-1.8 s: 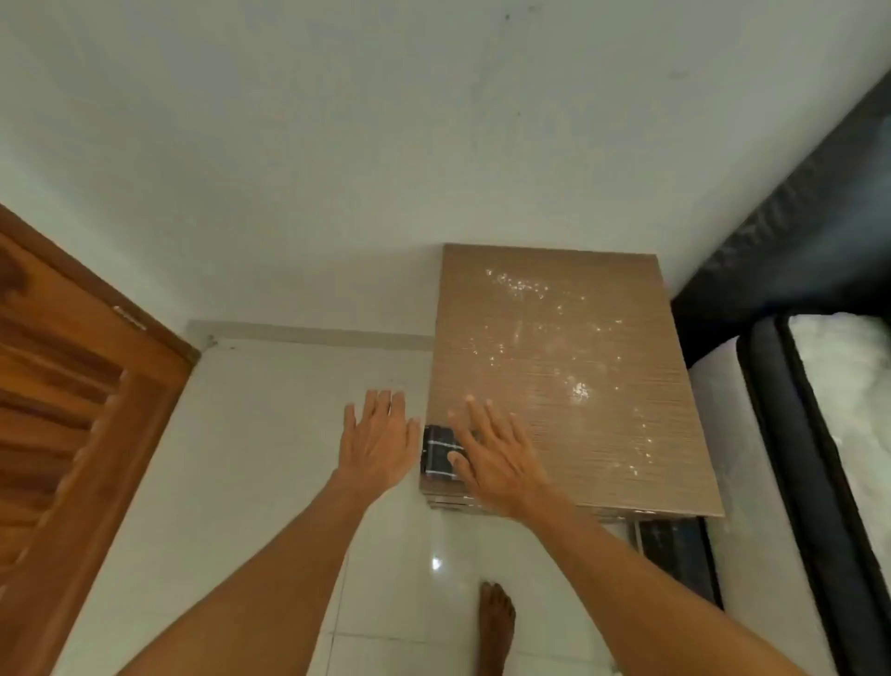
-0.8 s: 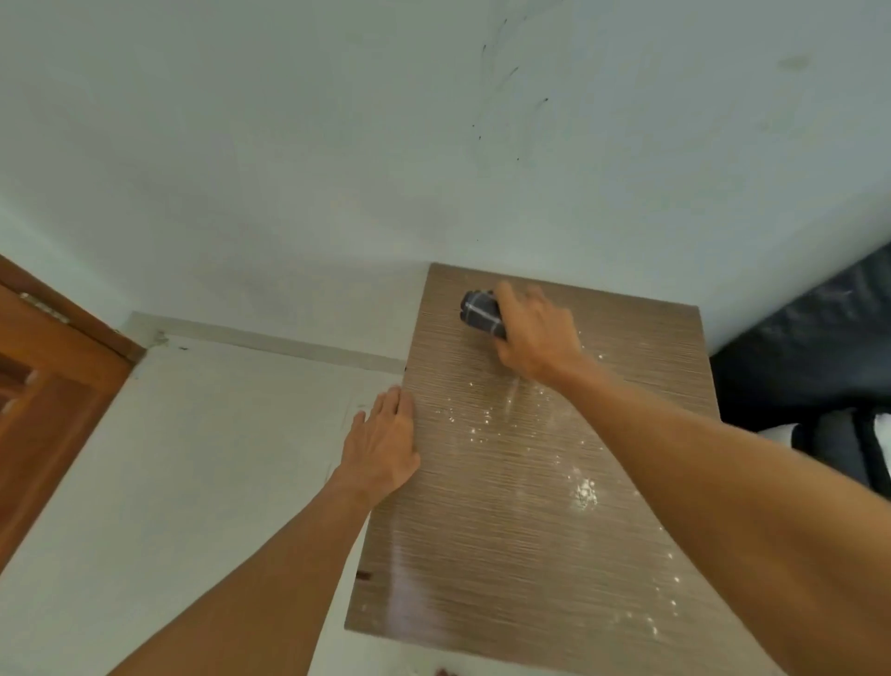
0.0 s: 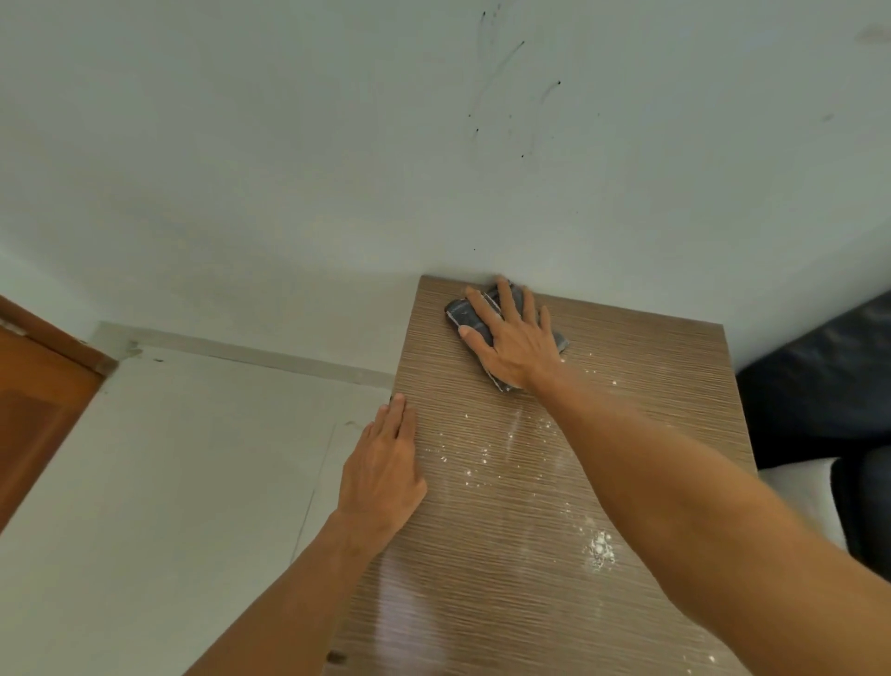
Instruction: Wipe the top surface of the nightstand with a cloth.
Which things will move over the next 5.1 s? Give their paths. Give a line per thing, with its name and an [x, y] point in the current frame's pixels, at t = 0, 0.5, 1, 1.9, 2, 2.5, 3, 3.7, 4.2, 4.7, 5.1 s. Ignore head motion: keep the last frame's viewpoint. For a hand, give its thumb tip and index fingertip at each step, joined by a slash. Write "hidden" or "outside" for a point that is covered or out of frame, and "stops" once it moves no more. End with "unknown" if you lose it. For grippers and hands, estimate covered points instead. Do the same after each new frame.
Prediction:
dark checked cloth: [498, 332] [471, 378] [431, 505] outside outside [568, 337] [567, 355] [476, 588] outside [631, 448] [605, 339]
left hand: [411, 451]/[409, 392] [395, 463]/[401, 399] [349, 512]/[354, 438] [381, 573]/[405, 510] [404, 551]/[417, 495] [475, 480]/[469, 419] [472, 480]/[467, 415] [403, 562]/[417, 489] [411, 630]/[428, 546] [526, 535]/[525, 474] [542, 512]/[543, 435]
right hand: [464, 327]/[471, 290] [443, 385]/[449, 334] [398, 530]/[400, 467] outside outside [575, 356]/[546, 308] [535, 368]/[535, 330] [453, 632]/[463, 548] outside [646, 487]/[628, 431] [601, 354]/[594, 307]

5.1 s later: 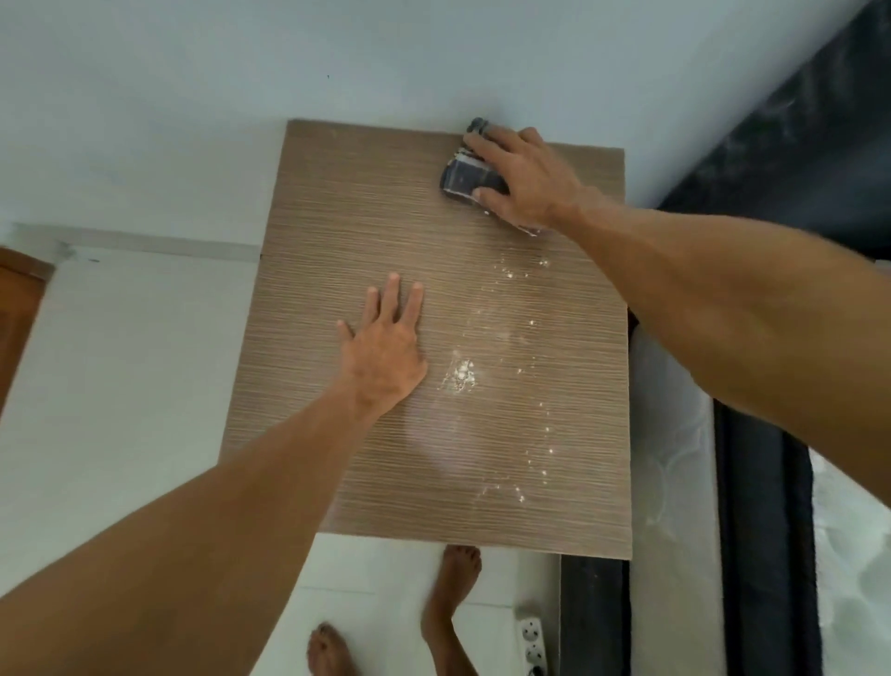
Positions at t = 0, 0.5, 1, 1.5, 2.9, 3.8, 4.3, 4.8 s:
dark checked cloth: [480, 173] [474, 233] [425, 425] [433, 572] [536, 272] [466, 595] [613, 308] [574, 183]
left hand: [415, 351]/[415, 280] [406, 340]/[393, 275] [372, 391]/[366, 328] [406, 414]/[401, 358] [471, 316]/[468, 259] [449, 434]/[457, 377] [541, 361]/[529, 295] [539, 350]/[529, 276]
right hand: [477, 191]/[471, 138] [447, 257]/[448, 213] [406, 460]/[398, 408] [477, 598]/[414, 571] [511, 295]/[517, 246] [520, 639]/[449, 591] [640, 351]/[614, 290] [561, 197]/[568, 154]

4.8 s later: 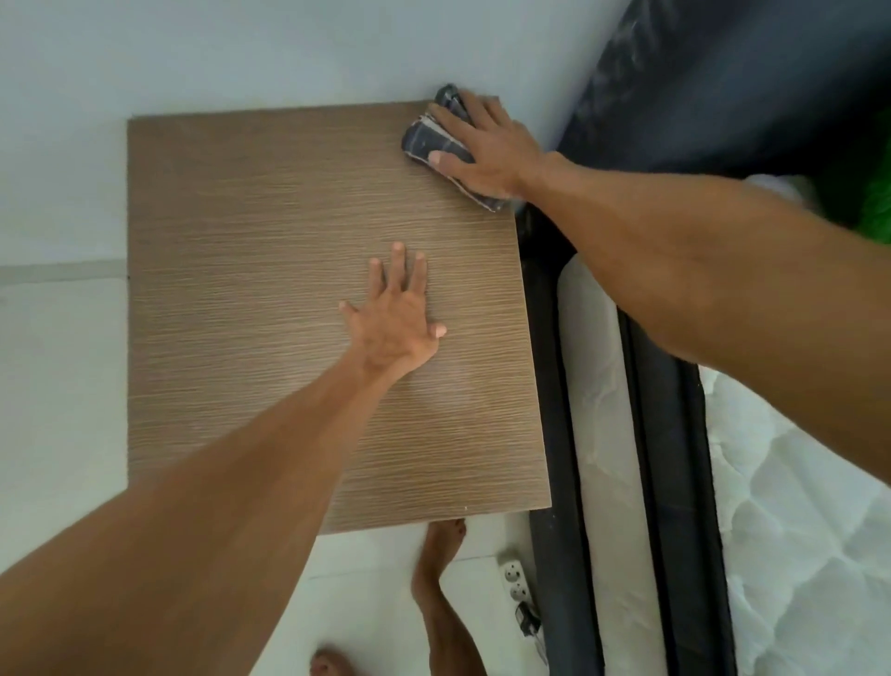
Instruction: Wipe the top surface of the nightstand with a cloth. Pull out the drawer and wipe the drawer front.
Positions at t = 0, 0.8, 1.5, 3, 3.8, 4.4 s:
dark checked cloth: [448, 142] [438, 390] [340, 554] [304, 531] [512, 496] [504, 557]
top wooden drawer: hidden hidden [299, 568] [350, 554] [359, 546] [356, 560]
left hand: [440, 324]/[418, 250] [367, 422]/[361, 363] [173, 621]/[149, 566] [240, 585]/[243, 538] [309, 581]/[292, 527] [207, 562]/[187, 542]
right hand: [435, 160]/[438, 111] [416, 416]/[425, 357] [374, 582]/[331, 544] [315, 549]/[308, 517] [522, 530]/[525, 492] [494, 570]/[521, 550]

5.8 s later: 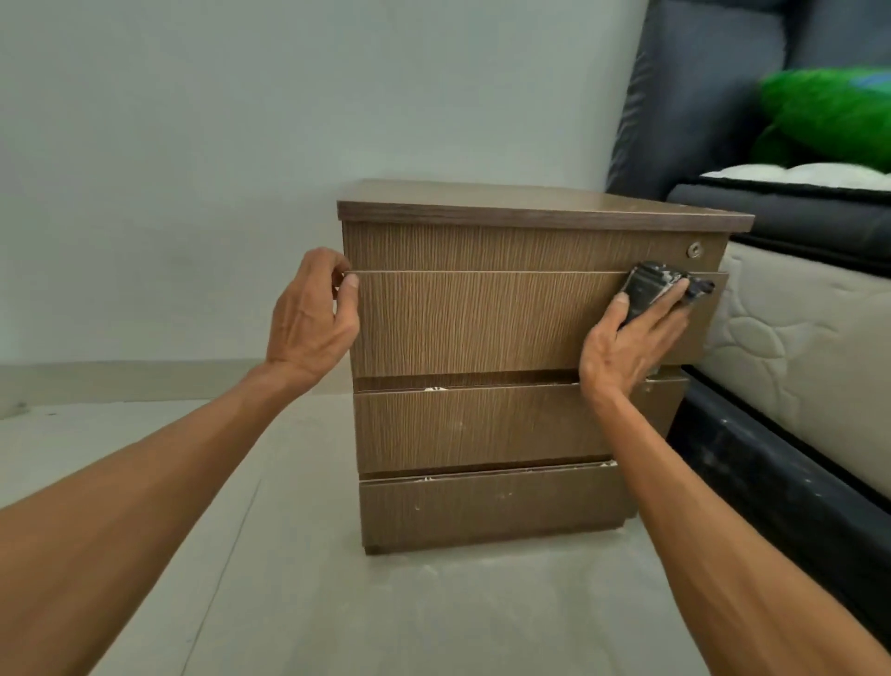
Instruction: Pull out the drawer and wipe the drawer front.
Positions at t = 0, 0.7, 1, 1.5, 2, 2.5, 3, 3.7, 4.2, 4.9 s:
dark checked cloth: [657, 290] [388, 319] [372, 394] [722, 315] [605, 317] [444, 385] [437, 381] [428, 408] [597, 396] [723, 433]
top wooden drawer: [529, 321] [545, 320] [550, 322] [537, 322] [534, 321] [542, 324] stops
middle wooden drawer: [518, 422] [518, 422] [518, 422] [518, 422] [518, 422] [518, 422] [530, 425] [533, 436] [526, 435] [534, 437]
left hand: [350, 276]/[346, 274] [324, 266]/[343, 267] [335, 271]/[346, 263] [457, 351]/[475, 281] [450, 349]/[479, 278] [352, 404]/[357, 388] [352, 419]/[354, 386] [377, 429]/[390, 396] [472, 433]/[486, 385] [395, 417]/[382, 402]
right hand: [624, 298]/[686, 287] [348, 355]/[354, 296] [382, 426]/[334, 387] [704, 322]/[749, 298] [571, 333]/[629, 303] [457, 424]/[457, 365] [453, 419]/[449, 361] [425, 441]/[432, 391] [595, 425]/[599, 382] [712, 441]/[741, 421]

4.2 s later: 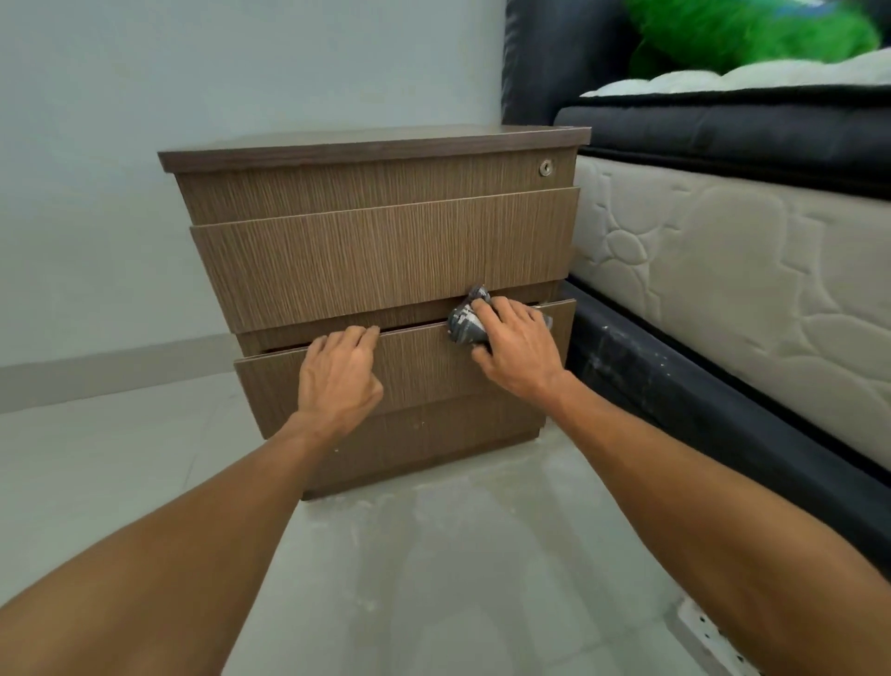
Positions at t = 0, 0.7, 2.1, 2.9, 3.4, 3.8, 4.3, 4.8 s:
dark checked cloth: [476, 319] [593, 337] [263, 436] [345, 432] [316, 439] [416, 417] [521, 392] [575, 436]
left hand: [359, 369]/[370, 324] [281, 365]/[268, 353] [239, 363]/[248, 355] [279, 463]/[284, 430] [280, 460]/[283, 444] [340, 439]/[345, 427] [365, 434]/[367, 428] [334, 439]/[329, 435]
right hand: [477, 346]/[477, 306] [584, 345]/[608, 324] [279, 455]/[251, 423] [351, 458]/[342, 413] [314, 466]/[318, 430] [413, 438]/[422, 404] [518, 415]/[524, 381] [576, 421]/[592, 415]

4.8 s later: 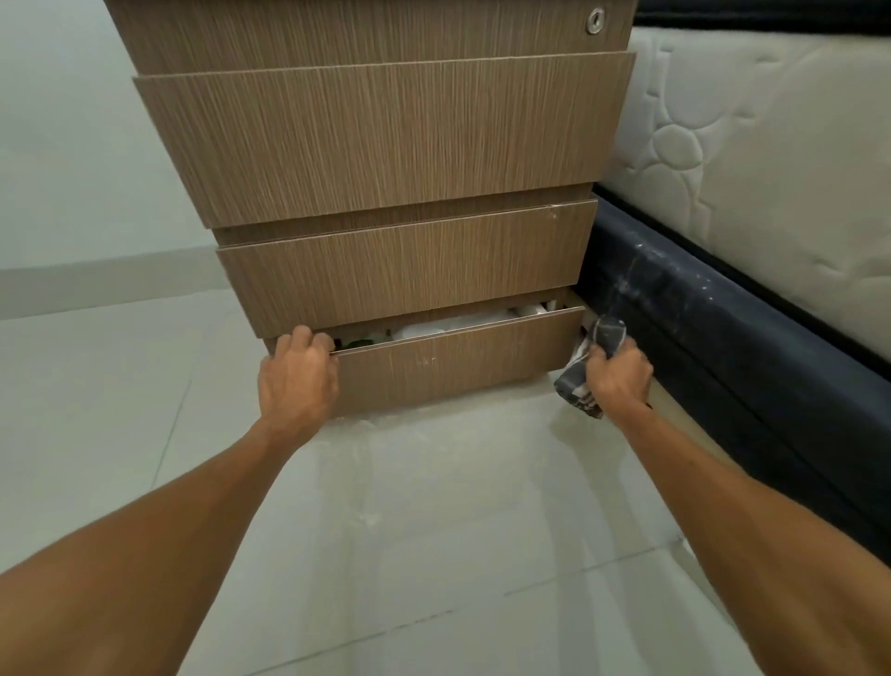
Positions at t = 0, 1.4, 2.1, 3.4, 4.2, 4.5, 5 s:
dark checked cloth: [590, 365] [532, 330] [366, 367] [478, 354] [497, 370] [408, 392] [322, 421]
bottom wooden drawer: [434, 365] [420, 354] [422, 352] [422, 354] [426, 353] [429, 351] [436, 349]
left hand: [328, 357]/[324, 353] [288, 349]/[271, 357] [268, 346]/[263, 359] [323, 360]/[316, 361] [303, 365]/[291, 368] [302, 367]/[291, 368] [275, 373]/[280, 397]
right hand: [594, 349]/[611, 343] [521, 328]/[553, 316] [326, 372]/[393, 372] [498, 337]/[498, 331] [493, 361]/[498, 354] [404, 381]/[409, 377] [311, 410]/[326, 400]

